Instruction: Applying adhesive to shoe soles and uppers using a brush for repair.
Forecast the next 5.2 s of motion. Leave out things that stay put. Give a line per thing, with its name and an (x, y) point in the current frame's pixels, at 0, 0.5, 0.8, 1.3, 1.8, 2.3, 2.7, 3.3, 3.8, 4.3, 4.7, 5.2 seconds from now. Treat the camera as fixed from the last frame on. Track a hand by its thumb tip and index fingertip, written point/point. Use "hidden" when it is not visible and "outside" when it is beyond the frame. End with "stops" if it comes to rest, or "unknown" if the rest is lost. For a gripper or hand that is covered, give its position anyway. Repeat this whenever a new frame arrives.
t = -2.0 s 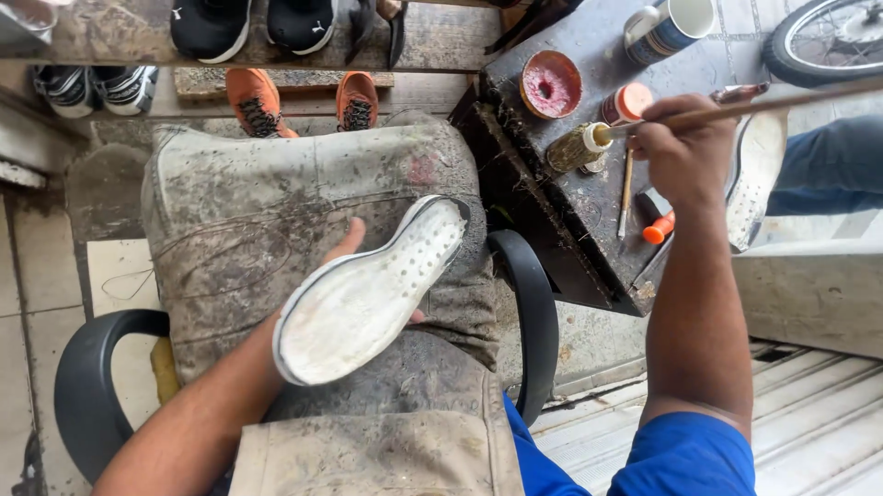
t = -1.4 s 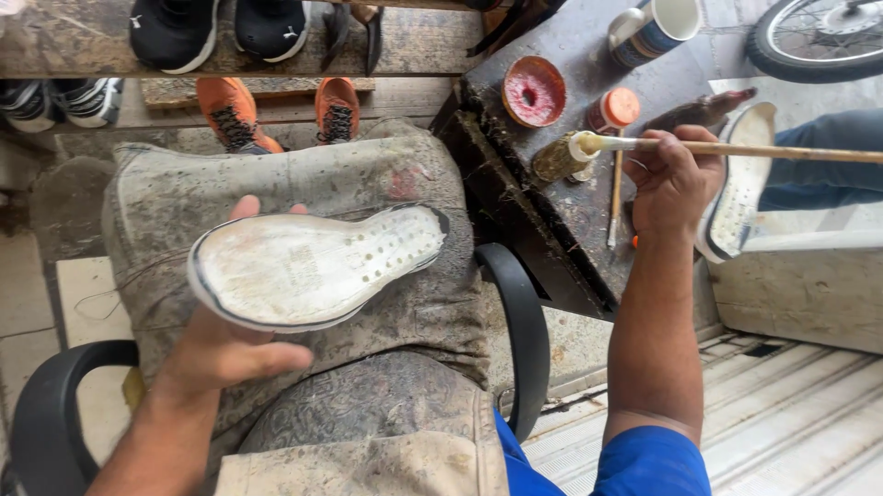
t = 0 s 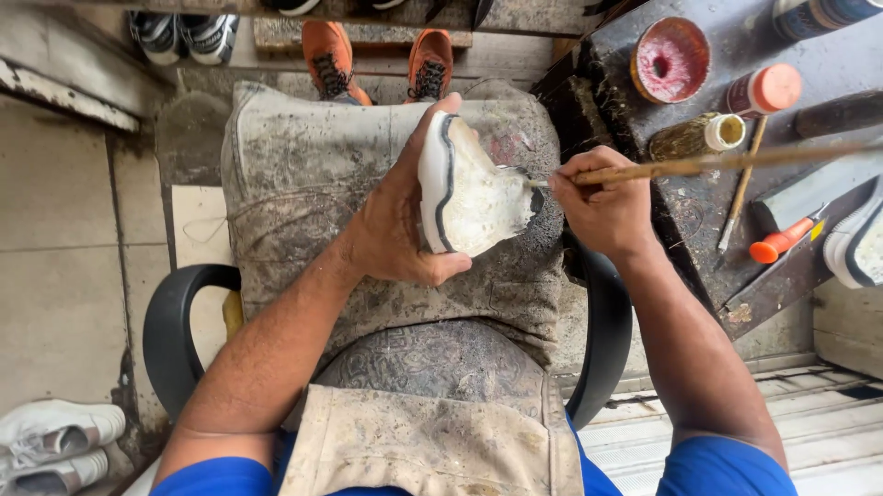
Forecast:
white shoe sole with black rim: (472, 190) (462, 156) (468, 204) (430, 141) (457, 203) (455, 218) (423, 190) (421, 247) (416, 240) (433, 256) stops
long wooden glue brush: (704, 164) (704, 248) (687, 196) (690, 205) (647, 294) (635, 273) (719, 237) (673, 244) (663, 225) (673, 194) (680, 171) (680, 138)
left hand: (464, 257)/(444, 101) (451, 211)/(438, 83) (463, 266)/(427, 124) (455, 195)/(431, 98) (442, 198)/(468, 200) (440, 207)/(482, 168) (459, 273)/(445, 156) (450, 300)/(383, 186) (450, 297)/(388, 181) (465, 307)/(395, 197) (466, 309)/(406, 207) (463, 308)/(401, 205)
right hand: (553, 175)/(564, 179) (551, 190)/(550, 198) (553, 202)/(555, 206) (527, 192)/(536, 194) (516, 276)/(517, 282) (518, 312)/(522, 316) (636, 209)/(648, 213) (538, 174)/(544, 177) (513, 184)/(517, 189) (546, 185)/(546, 187) (535, 173)/(542, 170) (541, 168)/(544, 165)

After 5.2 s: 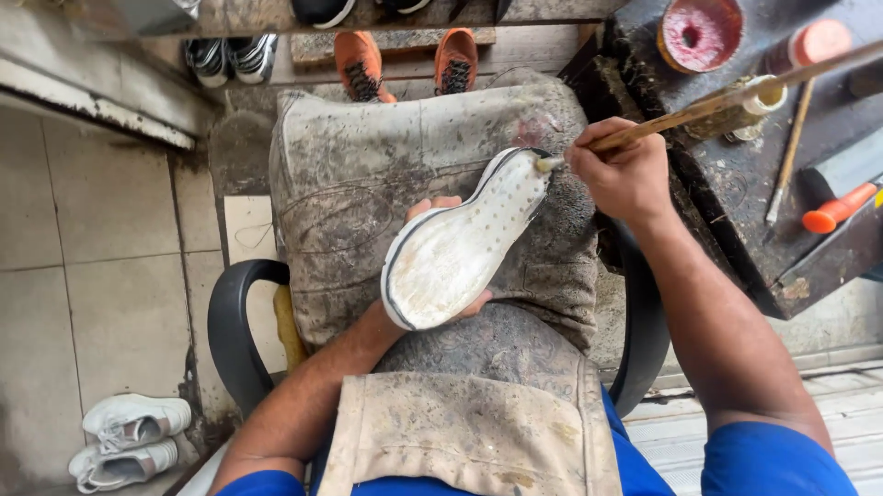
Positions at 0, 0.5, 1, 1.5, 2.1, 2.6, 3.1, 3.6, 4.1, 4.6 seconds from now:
white shoe sole with black rim: (462, 244) (446, 222) (416, 204) (424, 213) (440, 215) (473, 213) (469, 216) (482, 214) (447, 216) (479, 219)
long wooden glue brush: (711, 106) (790, 149) outside outside outside (684, 181) (674, 208) (685, 134) (675, 319) (710, 214)
left hand: (495, 291)/(432, 192) (487, 286)/(421, 166) (353, 217)/(415, 121) (369, 221)/(424, 149) (392, 201)/(447, 156) (456, 185)/(461, 126) (459, 190)/(486, 164) (450, 207)/(473, 189) (434, 236)/(445, 248) (457, 198)/(486, 176)
right hand: (568, 150)/(571, 146) (573, 205)/(579, 194) (868, 73)/(862, 65) (778, 86)/(785, 71) outside (553, 184)/(579, 173) (522, 177)/(542, 198) (533, 160)/(557, 162) (519, 328)/(526, 330) (507, 124)/(524, 140)

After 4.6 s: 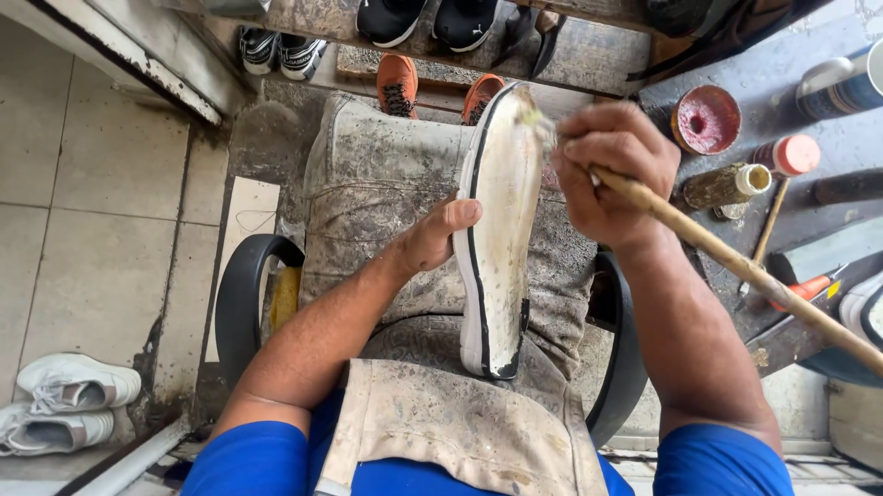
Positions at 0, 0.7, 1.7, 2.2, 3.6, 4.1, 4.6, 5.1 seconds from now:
white shoe sole with black rim: (498, 231) (505, 236) (497, 216) (509, 236) (510, 265) (511, 268) (531, 245) (570, 245)
long wooden glue brush: (711, 245) (750, 204) (659, 261) (704, 195) (696, 190) (673, 247) outside outside
left hand: (483, 209)/(511, 196) (487, 204)/(511, 212) (500, 178)/(523, 181) (488, 183)/(506, 192) (505, 187)/(547, 209) (513, 182)/(548, 211) (503, 234)/(549, 259) (518, 230)/(569, 246)
right hand: (555, 145)/(567, 161) (561, 181)/(580, 191) (537, 285)/(542, 293) (591, 132)/(597, 152) (561, 218)/(566, 216) (549, 258)/(553, 265) (872, 210)/(876, 189) (763, 169)/(773, 166)

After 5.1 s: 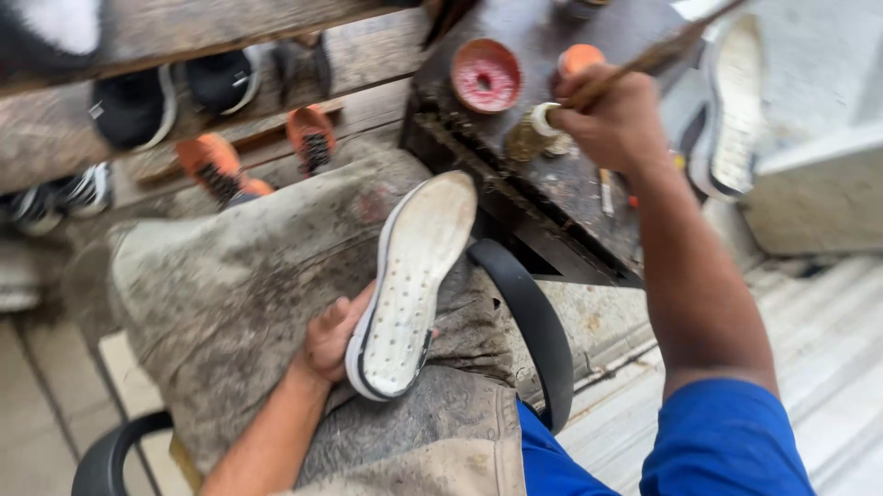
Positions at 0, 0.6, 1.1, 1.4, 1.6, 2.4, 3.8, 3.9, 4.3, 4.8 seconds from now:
white shoe sole with black rim: (411, 282) (406, 277) (404, 265) (387, 274) (386, 276) (383, 278) (383, 263) (382, 265) (385, 267) (376, 274)
long wooden glue brush: (648, 58) (681, 116) (519, 217) (527, 212) (539, 212) (533, 168) (502, 385) (487, 366) (484, 250) (517, 199)
left hand: (341, 307)/(417, 276) (339, 309)/(396, 270) (351, 300)/(386, 257) (342, 320)/(378, 266) (341, 338)/(373, 276) (337, 356)/(368, 277) (329, 298)/(365, 270) (329, 297)/(363, 268) (332, 302)/(366, 273) (322, 312)/(357, 267)
right hand: (552, 114)/(559, 108) (658, 90)/(674, 110) (425, 252)/(437, 251) (435, 251)/(434, 256) (433, 225)/(443, 236) (435, 234)/(440, 231) (395, 373)/(402, 369) (409, 388)/(417, 388) (399, 271)/(417, 262) (423, 236)/(430, 236)

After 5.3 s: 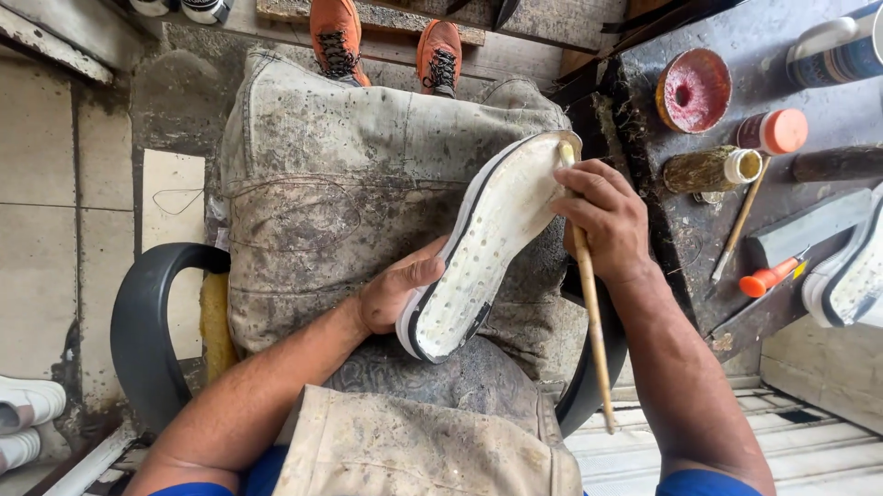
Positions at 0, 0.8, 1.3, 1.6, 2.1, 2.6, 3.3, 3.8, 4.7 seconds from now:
white shoe sole with black rim: (487, 240) (484, 240) outside outside (602, 52) outside outside stops
long wooden glue brush: (588, 287) (684, 318) (599, 293) (679, 305) (684, 224) outside outside (789, 274) (626, 250)
left hand: (460, 266)/(491, 229) (427, 259)/(476, 222) (490, 12)/outside (518, 9)/outside (590, 250)/(618, 107) (709, 416)/(764, 255) (444, 274)/(455, 198) (483, 147)/(477, 84) outside
right hand: (569, 192)/(549, 207) (516, 262)/(513, 262) (552, 252)/(558, 255) (608, 239)/(582, 229) (609, 268)/(582, 213) outside outside/(865, 259) (808, 307)/(796, 274) (594, 224)/(578, 217)

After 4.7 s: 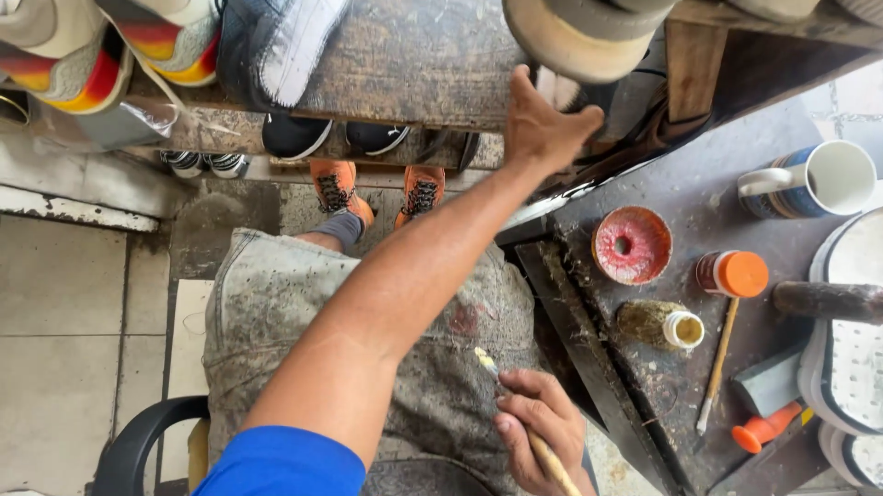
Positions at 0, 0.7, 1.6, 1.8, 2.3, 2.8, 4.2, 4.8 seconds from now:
long wooden glue brush: (541, 448) outside outside outside outside outside (695, 376) (673, 366)
navy blue shoe upper: (575, 94) (338, 282) (343, 392) (345, 391) (365, 364) (421, 378) (443, 389) (442, 388)
left hand: (592, 118)/(522, 65) (197, 279)/(189, 224) (318, 354)/(343, 309) (321, 355)/(347, 293) (373, 335)/(387, 286) (460, 347)/(454, 313) (480, 362)/(477, 332) (474, 360)/(473, 330)
right hand: (504, 420)/(499, 403) (564, 466)/(580, 470) (744, 349)/(737, 338) (725, 348)/(716, 336) (775, 354)/(802, 350) (712, 329)/(714, 319) (595, 351)/(610, 338) (584, 350)/(603, 341)

